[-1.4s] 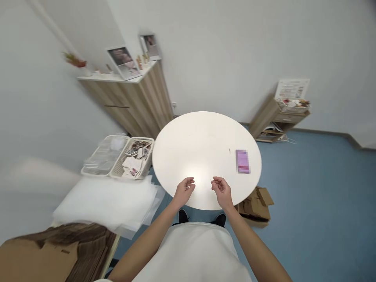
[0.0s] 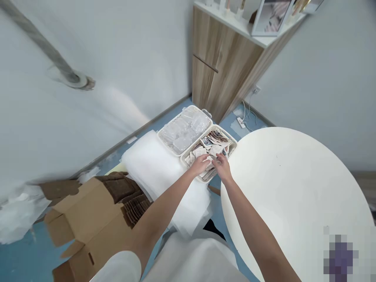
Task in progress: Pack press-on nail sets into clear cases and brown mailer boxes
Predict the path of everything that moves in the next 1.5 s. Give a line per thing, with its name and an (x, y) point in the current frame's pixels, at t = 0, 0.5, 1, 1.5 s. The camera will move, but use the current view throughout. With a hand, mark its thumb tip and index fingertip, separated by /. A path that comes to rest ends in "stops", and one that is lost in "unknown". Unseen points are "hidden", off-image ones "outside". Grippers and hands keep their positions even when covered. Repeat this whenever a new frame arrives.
white press-on nail card: (213, 154) (215, 152) (220, 168) (269, 233)
left hand: (209, 161)/(210, 155) (211, 157)/(212, 153) (218, 171)/(216, 164) (259, 229)/(256, 216)
right hand: (213, 161)/(215, 154) (213, 158)/(216, 153) (223, 182)/(226, 174) (279, 249)/(273, 245)

